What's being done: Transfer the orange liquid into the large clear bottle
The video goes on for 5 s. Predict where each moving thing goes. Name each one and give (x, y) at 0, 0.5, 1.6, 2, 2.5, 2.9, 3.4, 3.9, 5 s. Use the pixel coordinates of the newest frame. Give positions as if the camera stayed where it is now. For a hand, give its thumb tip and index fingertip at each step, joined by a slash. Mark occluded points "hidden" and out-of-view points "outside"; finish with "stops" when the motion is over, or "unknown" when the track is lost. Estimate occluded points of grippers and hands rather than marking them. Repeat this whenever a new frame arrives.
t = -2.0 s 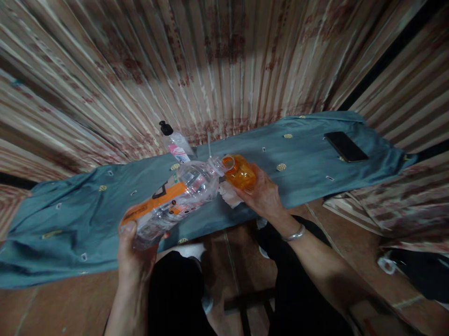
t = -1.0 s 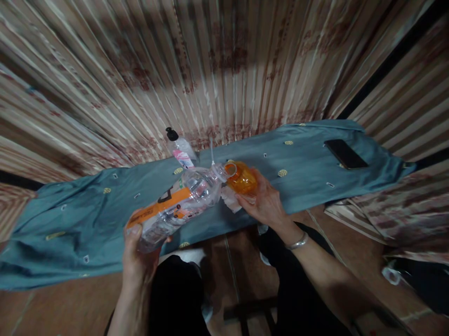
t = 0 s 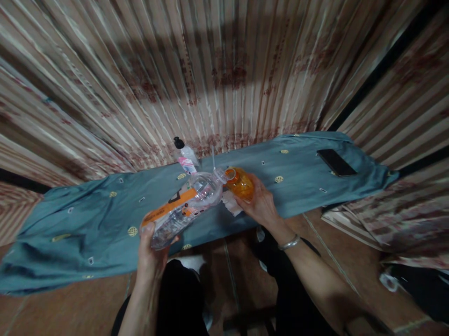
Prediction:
left hand: (157, 222)/(163, 210) (152, 224)/(159, 213) (155, 221)/(160, 211) (154, 222)/(157, 212) (152, 223)/(158, 213) (153, 223)/(158, 212) (154, 223)/(154, 215) stops

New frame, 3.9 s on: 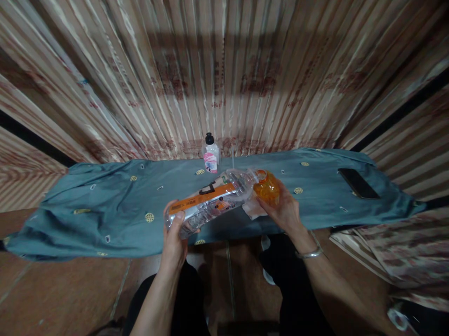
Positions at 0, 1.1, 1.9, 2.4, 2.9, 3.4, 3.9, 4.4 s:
left hand: (187, 210)/(179, 202) (191, 210)/(179, 204) (190, 213)/(179, 204) (195, 219)/(180, 204) (200, 223)/(180, 205) stops

